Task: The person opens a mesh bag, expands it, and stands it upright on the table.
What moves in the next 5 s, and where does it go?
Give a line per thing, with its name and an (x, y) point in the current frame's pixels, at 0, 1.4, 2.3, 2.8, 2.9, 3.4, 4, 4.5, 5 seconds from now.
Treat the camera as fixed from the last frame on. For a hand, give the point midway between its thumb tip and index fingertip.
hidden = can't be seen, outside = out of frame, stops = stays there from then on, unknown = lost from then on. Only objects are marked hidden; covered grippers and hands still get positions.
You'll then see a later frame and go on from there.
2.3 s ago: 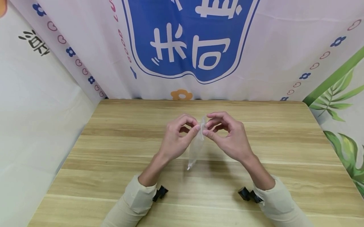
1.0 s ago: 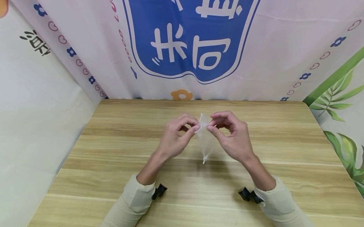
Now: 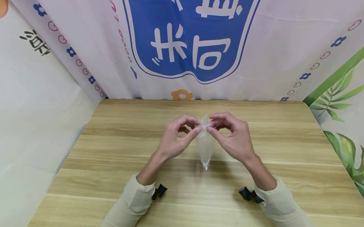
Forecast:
small white mesh drawstring bag: (205, 141) (198, 142) (198, 143) (206, 130) (205, 128) (204, 125) (203, 125) (204, 121) (205, 120)
right hand: (204, 124) (206, 122) (203, 127) (209, 122) (210, 120) (206, 121) (203, 125) (206, 127) (206, 125)

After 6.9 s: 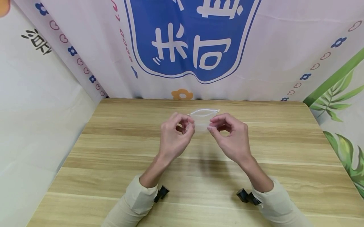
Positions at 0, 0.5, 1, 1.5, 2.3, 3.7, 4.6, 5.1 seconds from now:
right hand: (205, 125) (205, 122) (207, 125) (208, 122) (210, 123) (213, 122) (210, 122) (209, 126)

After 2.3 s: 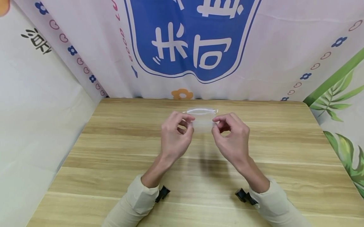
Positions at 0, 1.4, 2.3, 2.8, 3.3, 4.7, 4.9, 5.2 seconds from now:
left hand: (187, 122) (186, 120) (187, 121) (189, 125) (192, 121) stops
right hand: (210, 123) (213, 121) (210, 122) (209, 126) (204, 124) stops

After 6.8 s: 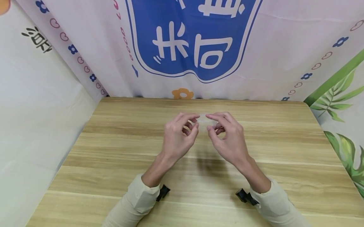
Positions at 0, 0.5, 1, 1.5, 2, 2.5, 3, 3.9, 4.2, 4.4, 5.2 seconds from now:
small white mesh drawstring bag: (204, 122) (205, 122) (204, 123) (204, 122) (204, 122) (204, 122) (204, 122) (206, 118) (205, 111) (205, 108) (207, 107)
left hand: (193, 121) (193, 123) (193, 122) (193, 123) (192, 122) (193, 122) (192, 121) (191, 118) (188, 116) stops
right hand: (202, 122) (204, 122) (205, 123) (204, 124) (204, 123) (204, 123) (205, 123) (205, 120) (209, 117) (207, 119) (214, 117)

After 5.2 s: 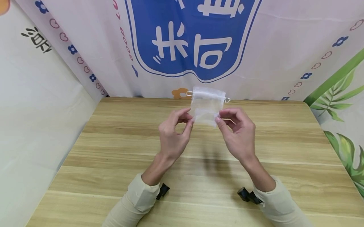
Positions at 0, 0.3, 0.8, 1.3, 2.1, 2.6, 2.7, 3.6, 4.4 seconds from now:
small white mesh drawstring bag: (206, 107) (205, 108) (206, 107) (205, 112) (206, 115) (206, 122) (206, 124) (205, 137) (205, 138)
left hand: (187, 113) (185, 112) (184, 112) (184, 111) (186, 114) (191, 118) (191, 120) (192, 130) (191, 132)
right hand: (213, 117) (214, 117) (214, 117) (214, 117) (212, 120) (210, 123) (210, 124) (208, 135) (210, 135)

